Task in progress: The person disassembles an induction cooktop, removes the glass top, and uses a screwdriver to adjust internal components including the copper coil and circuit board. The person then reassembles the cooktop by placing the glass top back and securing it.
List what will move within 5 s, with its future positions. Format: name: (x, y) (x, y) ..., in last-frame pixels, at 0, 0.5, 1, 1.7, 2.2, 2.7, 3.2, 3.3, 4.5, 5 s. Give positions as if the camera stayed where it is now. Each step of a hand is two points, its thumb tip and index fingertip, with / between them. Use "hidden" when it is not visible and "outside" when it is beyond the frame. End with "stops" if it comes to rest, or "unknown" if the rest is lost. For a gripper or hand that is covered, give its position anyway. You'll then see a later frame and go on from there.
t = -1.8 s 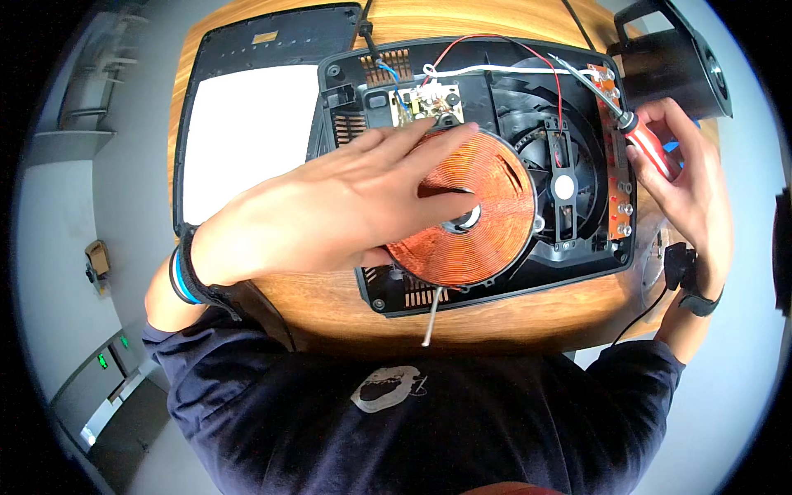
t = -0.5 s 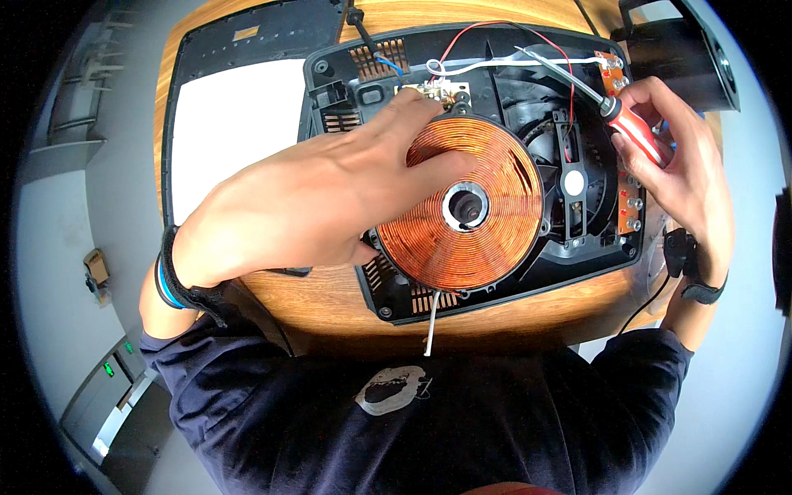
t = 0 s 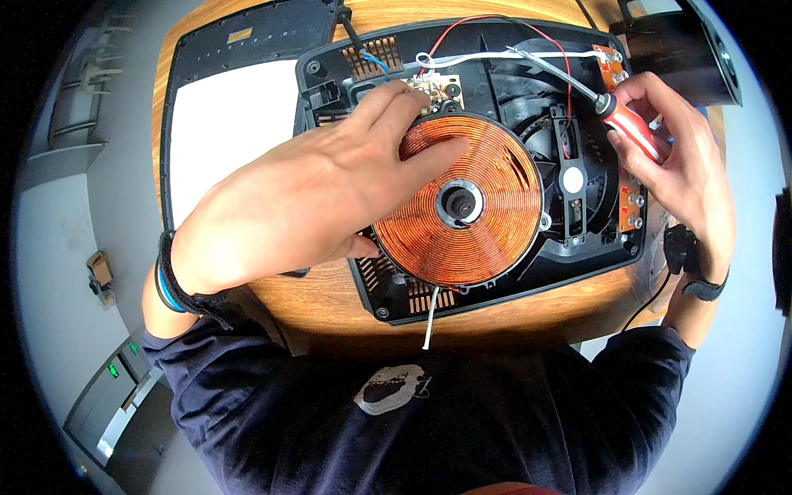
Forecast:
red and white flag-pattern screwdriver: (613, 110) (610, 115) (589, 116) (556, 100) (550, 95) (527, 84) (501, 64) (502, 60) (496, 57) (502, 51)
left hand: (352, 234)/(467, 146) (353, 236)/(474, 154) (353, 236)/(477, 155) (359, 232)/(479, 158) (363, 231)/(475, 157) (371, 232)/(468, 163) (376, 223)/(459, 156) stops
right hand: (623, 138)/(624, 100) (623, 141)/(621, 102) (612, 140)/(606, 99) (589, 121)/(576, 84) (587, 119)/(572, 80) (594, 108)/(556, 59) (550, 83)/(558, 15) (544, 74)/(561, 8) (537, 75)/(552, 6) (527, 47)/outside

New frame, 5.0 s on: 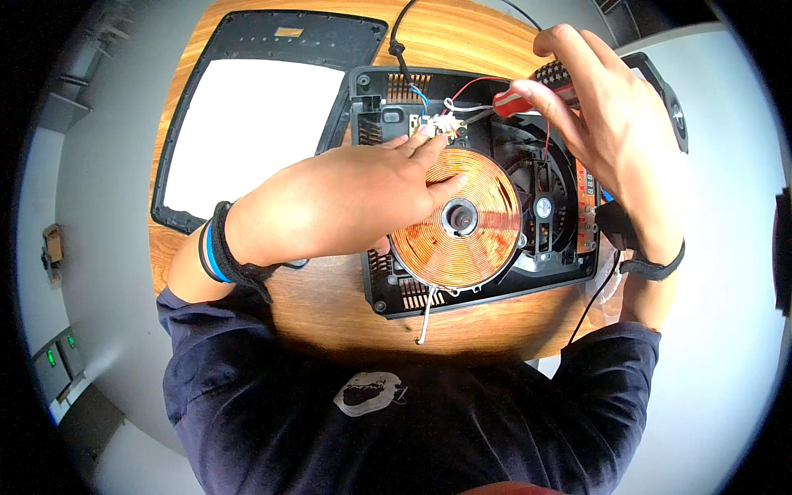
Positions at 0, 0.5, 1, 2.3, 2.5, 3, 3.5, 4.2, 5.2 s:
red and white flag-pattern screwdriver: (512, 100) (515, 104) (508, 103) (519, 108) (519, 100) (597, 125) (643, 184) (607, 198) (602, 208)
left hand: (375, 228)/(460, 176) (371, 230)/(457, 177) (372, 229)/(459, 177) (374, 229)/(456, 175) (371, 228)/(455, 175) (374, 232)/(462, 178) (350, 237)/(461, 183) (353, 234)/(466, 177) (366, 235)/(443, 187)
right hand: (530, 100)/(541, 58) (544, 101)/(534, 63) (535, 117)/(519, 77) (552, 121)/(538, 77) (559, 118)/(548, 75) (632, 150)/(633, 124) (664, 206)/(665, 192) (607, 226)/(613, 194) (563, 246)/(566, 214)

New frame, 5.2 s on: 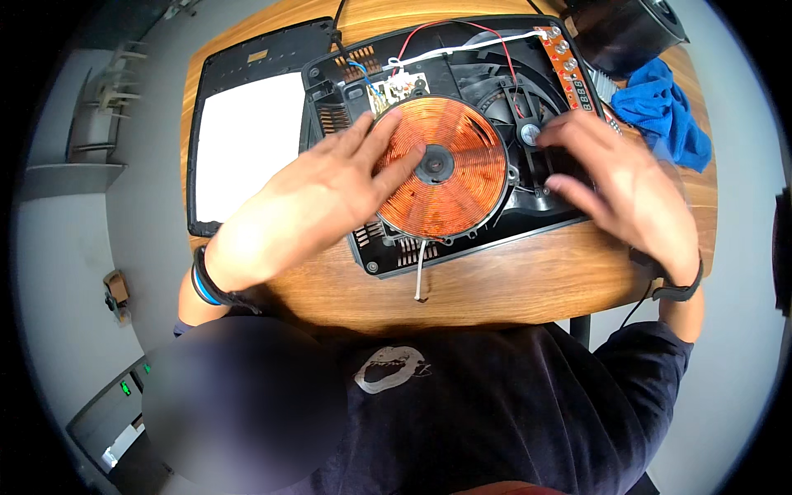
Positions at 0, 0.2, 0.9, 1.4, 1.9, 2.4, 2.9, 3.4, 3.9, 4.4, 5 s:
round copper induction coil: (434, 165) (435, 165) (440, 167) (442, 159) (440, 163) (440, 166) (441, 165) (436, 164) (443, 165) (445, 140) (440, 134)
left hand: (359, 204)/(416, 141) (373, 232)/(411, 174) (381, 269)/(411, 223) (369, 219)/(399, 166) (347, 190)/(414, 104) (358, 199)/(417, 99) (357, 169)/(392, 83) (352, 187)/(350, 157) (354, 178)/(357, 147) (344, 131)/(346, 115) (345, 125)/(350, 107)
right hand: (566, 174)/(557, 136) (507, 208)/(466, 129) (500, 223)/(421, 134) (506, 205)/(440, 122) (518, 214)/(444, 129) (513, 220)/(457, 127) (515, 220)/(457, 125) (513, 225)/(452, 132) (518, 223)/(463, 128) (515, 217)/(477, 108) (503, 206)/(470, 104)

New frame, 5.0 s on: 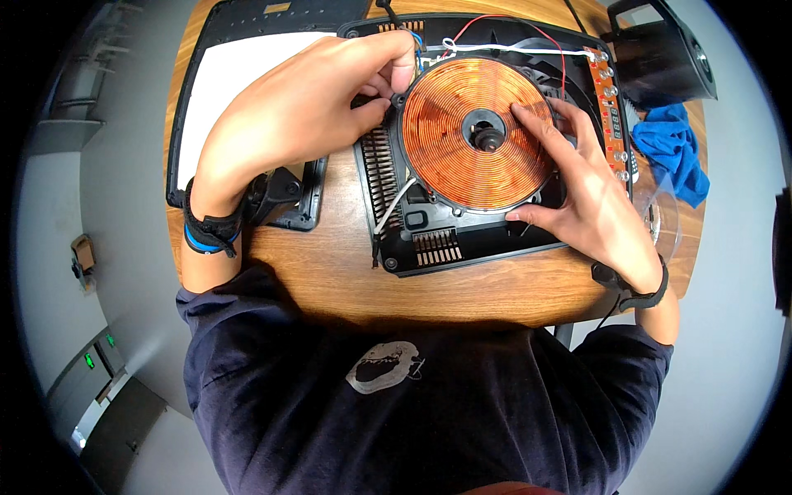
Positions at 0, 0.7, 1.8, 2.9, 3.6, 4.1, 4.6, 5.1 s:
left hand: (374, 102)/(387, 83) (374, 105)/(407, 80) (357, 187)/(417, 132) (420, 207)/(421, 201) (388, 238)/(418, 228) (389, 199)/(435, 178) (402, 216)/(429, 186) (412, 220)/(415, 195)
right hand: (523, 214)/(516, 108) (536, 200)/(514, 112) (548, 169)/(521, 113) unknown

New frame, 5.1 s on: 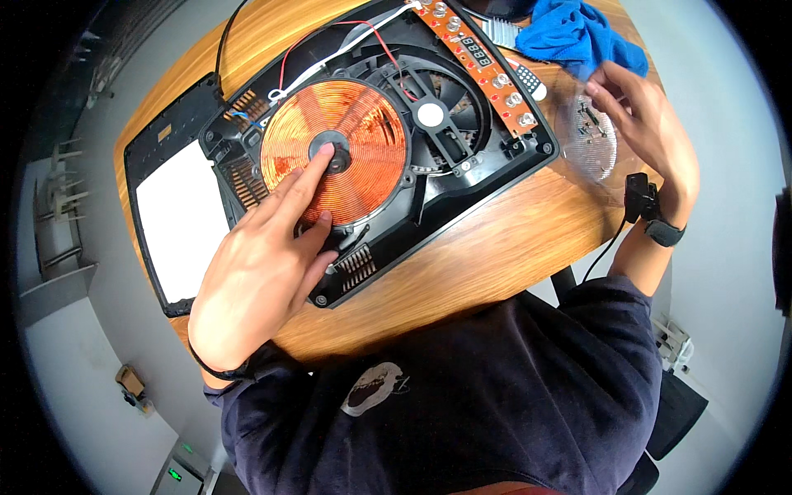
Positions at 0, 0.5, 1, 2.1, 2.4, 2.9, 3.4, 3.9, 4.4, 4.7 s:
small metal screw: hidden hidden hidden hidden hidden hidden (545, 84) (450, 160) (441, 155) (417, 152)
left hand: (320, 258)/(311, 237) (326, 249)/(312, 228) (329, 247)/(307, 231) (331, 243)/(304, 240) (330, 243)/(307, 234) (328, 247)/(308, 235) (334, 231)/(334, 202) (422, 177)/(426, 147) (416, 169)/(414, 158) (404, 169)/(394, 161)
right hand: (581, 94)/(591, 92) (579, 130)/(568, 101) (577, 117)/(576, 110) (582, 122)/(573, 102) (572, 138)/(568, 118) (591, 115)/(591, 106) (557, 89)/(559, 76) (464, 174)/(471, 146) (459, 165)/(463, 138) (444, 155)/(439, 132)

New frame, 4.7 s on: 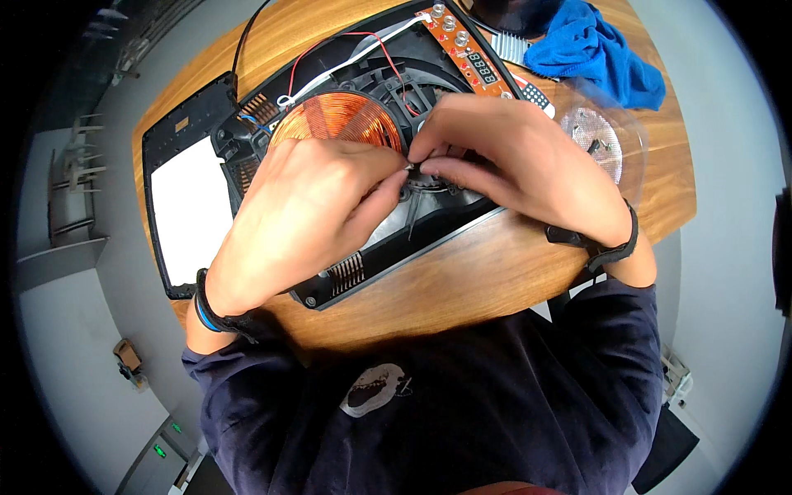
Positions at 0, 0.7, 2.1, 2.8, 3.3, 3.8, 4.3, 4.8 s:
red and white flag-pattern screwdriver: (521, 84) (528, 83) (490, 97) (481, 118) (478, 120) (473, 121) (471, 122) (511, 119)
small metal screw: (410, 167) (348, 163) (353, 141) (353, 145) (354, 152) (355, 153) (354, 154) (394, 145)
left hand: (397, 183)/(389, 174) (334, 176)/(331, 164) (341, 155)/(336, 144) (337, 158)/(338, 142) (337, 165)/(336, 151) (339, 169)/(336, 155) (340, 168)/(335, 159) (336, 191)/(347, 136)
right hand: (435, 172)/(433, 149) (552, 111)/(532, 73) (535, 128)/(530, 78) (524, 149)/(514, 89) (523, 142)/(510, 88) (520, 141)/(505, 88) (517, 143)/(503, 88) (558, 144)/(544, 95)

